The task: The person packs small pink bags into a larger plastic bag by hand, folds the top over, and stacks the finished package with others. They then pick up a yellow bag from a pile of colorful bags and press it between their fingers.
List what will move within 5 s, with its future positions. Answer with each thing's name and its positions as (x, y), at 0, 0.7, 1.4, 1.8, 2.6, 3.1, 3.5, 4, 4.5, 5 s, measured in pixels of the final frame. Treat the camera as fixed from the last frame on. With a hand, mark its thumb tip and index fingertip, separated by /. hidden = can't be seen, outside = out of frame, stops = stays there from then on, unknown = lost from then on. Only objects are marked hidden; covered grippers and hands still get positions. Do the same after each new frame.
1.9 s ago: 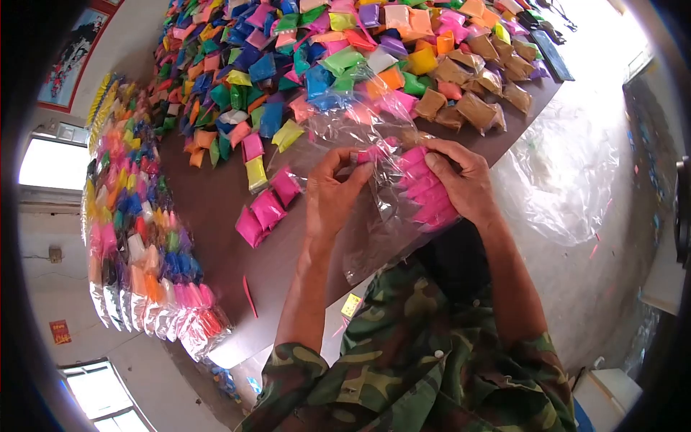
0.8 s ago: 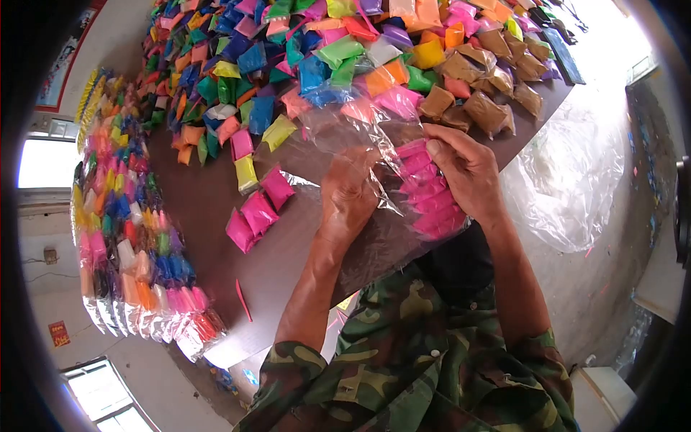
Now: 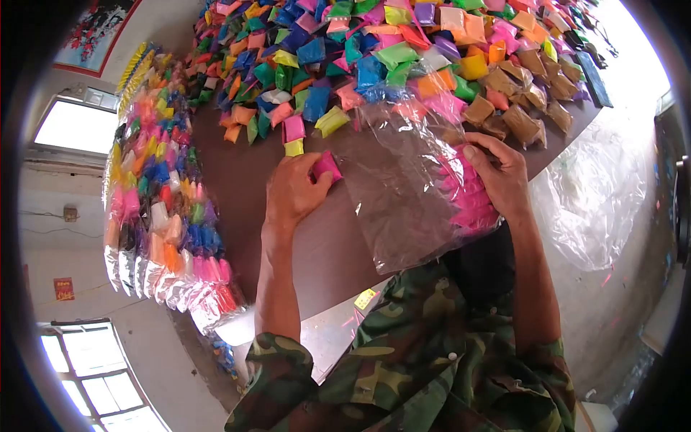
large clear plastic bag: (421, 186) (419, 187) (423, 185) (426, 184) (416, 182) (413, 197) (413, 197) (408, 210) (412, 205) (412, 201)
small pink packet: (325, 167) (287, 162) (395, 167) (402, 150) (444, 150) hidden hidden hidden hidden hidden
small pink packet: (303, 193) (303, 193) (303, 193) (303, 193) (303, 193) (303, 193) (303, 193) (303, 191) (325, 218) (417, 175)
left hand: (325, 175)/(316, 157) (300, 163)/(280, 144) (398, 173)/(387, 158) (406, 163)/(398, 152) (425, 168)/(438, 143) (409, 201)/(422, 182) (408, 201)/(419, 178) (300, 192)/(294, 172) (327, 227)/(316, 209) (401, 186)/(402, 162)
right hand: (465, 151)/(465, 138) (465, 151)/(466, 138) (465, 150)/(465, 139) (465, 153)/(465, 140) (458, 156)/(456, 131) (449, 178)/(445, 161) stops

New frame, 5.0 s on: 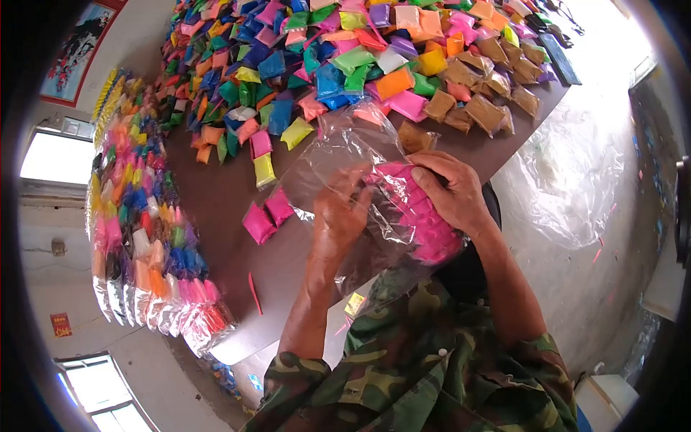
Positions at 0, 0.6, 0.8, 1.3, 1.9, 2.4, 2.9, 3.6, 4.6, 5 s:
small pink packet: (384, 176) (400, 167) (402, 167) (397, 166) (398, 166) hidden hidden hidden hidden hidden
small pink packet: (280, 205) (280, 205) (280, 205) (279, 206) (283, 220) (358, 170) (391, 154) (391, 151) hidden hidden
small pink packet: (259, 224) (259, 224) (259, 224) (259, 224) (259, 224) (259, 224) (259, 224) (259, 224) (343, 172) (379, 148)
left hand: (368, 189)/(366, 166) (371, 187)/(379, 172) (373, 189)/(385, 172) (270, 211)/(268, 198) (287, 230)/(271, 210) (361, 180)/(343, 162) (376, 176)/(374, 155) (354, 191)/(354, 170) (338, 189)/(330, 176) (364, 163)/(362, 147)
right hand: (416, 173)/(411, 161) (417, 173)/(411, 149) (419, 173)/(410, 149) (420, 174)/(411, 151) (418, 174)/(413, 152) (418, 173)/(412, 152) (420, 173)/(414, 151) (419, 172)/(413, 147) (419, 173)/(413, 146) (421, 173)/(414, 133)

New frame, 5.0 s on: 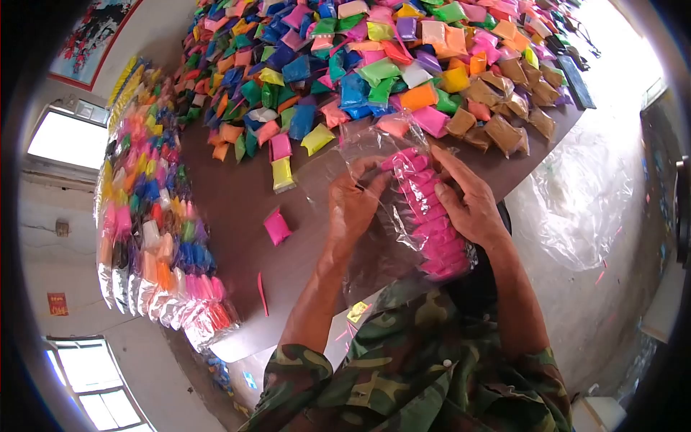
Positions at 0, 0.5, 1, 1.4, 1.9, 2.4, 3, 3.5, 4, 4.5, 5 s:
small pink packet: (278, 226) (278, 226) (278, 226) (278, 226) (292, 218) (353, 169) (358, 169) (373, 158) (373, 159) (372, 158) (404, 143)
left hand: (384, 175)/(383, 159) (388, 173)/(394, 157) (383, 180)/(382, 163) (265, 215)/(253, 199) (286, 227)/(281, 214) (344, 179)/(335, 174) (351, 177)/(348, 176) (365, 168)/(361, 161) (362, 173)/(354, 168) (364, 169)/(361, 162) (394, 165)/(393, 154)

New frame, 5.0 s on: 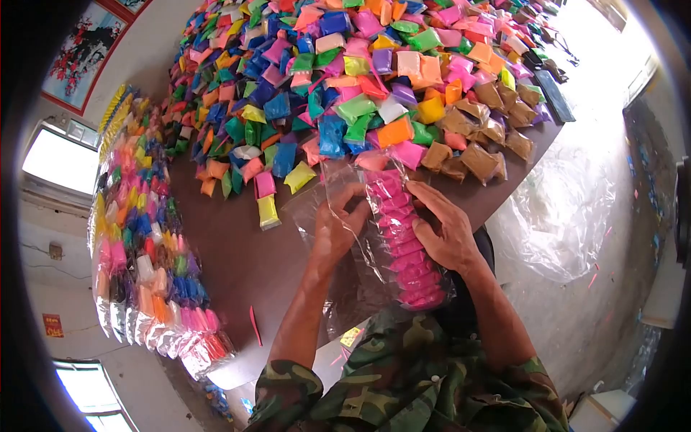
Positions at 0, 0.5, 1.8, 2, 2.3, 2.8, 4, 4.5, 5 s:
large clear plastic bag: (378, 244) (381, 242) (362, 246) (337, 264) (313, 279) (305, 278) (293, 285) (293, 282) (287, 287)
small pink packet: (381, 179) (385, 181) (376, 186) (363, 211) hidden hidden hidden hidden hidden
left hand: (372, 202)/(371, 191) (380, 197)/(370, 177) (320, 299)/(303, 285) (298, 308)/(292, 296) (240, 289)/(228, 278) (313, 315)/(285, 288) (303, 343)/(266, 331) (274, 335)/(263, 324) (269, 333)/(266, 325)
right hand: (420, 224)/(413, 186) (420, 225)/(413, 185) (406, 227)/(404, 193) (387, 248)/(393, 215) (364, 310)/(367, 277) (369, 224)/(374, 198) (304, 236)/(296, 224) (300, 299)/(288, 297) (298, 322)/(277, 311)

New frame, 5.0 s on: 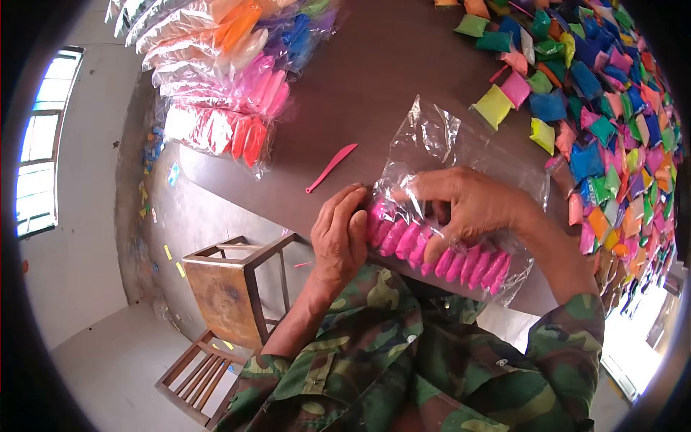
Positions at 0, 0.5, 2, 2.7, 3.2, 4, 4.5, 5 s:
large clear plastic bag: (453, 205) (442, 200) (454, 218) (447, 213) (446, 213) (456, 224) (455, 224) (461, 226)
left hand: (359, 211)/(359, 191) (359, 212)/(358, 192) (362, 217)/(361, 198) (350, 219)/(356, 200) (344, 228)/(355, 200) (368, 241)/(360, 202) (373, 237)/(359, 200) (376, 236)/(359, 201)
right hand: (425, 251)/(399, 200) (399, 228)/(383, 201) (429, 265)/(444, 228) (387, 219)/(384, 210) (391, 221)/(379, 216) (473, 261)/(453, 241) (459, 266)/(454, 252) (498, 242)/(490, 232)

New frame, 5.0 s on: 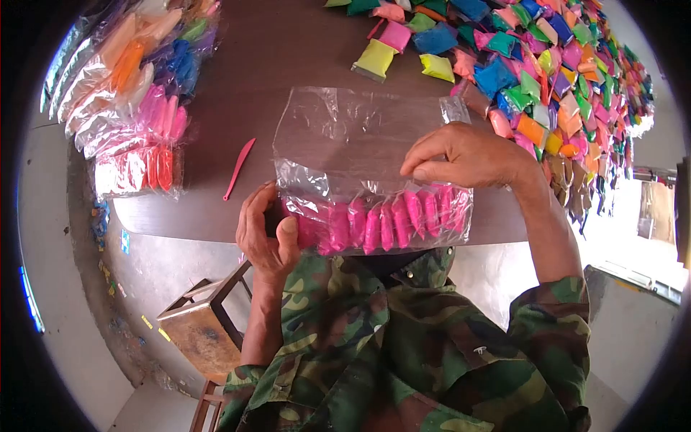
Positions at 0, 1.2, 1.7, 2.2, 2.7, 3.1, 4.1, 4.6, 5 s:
large clear plastic bag: (374, 175) (404, 174) (418, 175) (413, 175) (416, 177) (415, 176) (409, 183) (412, 188) (414, 189)
left hand: (292, 214)/(269, 189) (435, 183)/(435, 181) (452, 215)/(451, 190) (455, 211)/(447, 195) (447, 221)/(450, 202) (457, 220)/(455, 195) (414, 208)/(410, 202) (446, 218)/(449, 195) (454, 230)/(450, 219)
right hand: (419, 176)/(409, 172) (466, 233)/(481, 207) (462, 230)/(475, 205) (459, 234)/(466, 210) (471, 225)/(471, 210) (465, 228)/(475, 211) (463, 227)/(476, 208) (477, 218)/(477, 209) (473, 215)/(471, 212)

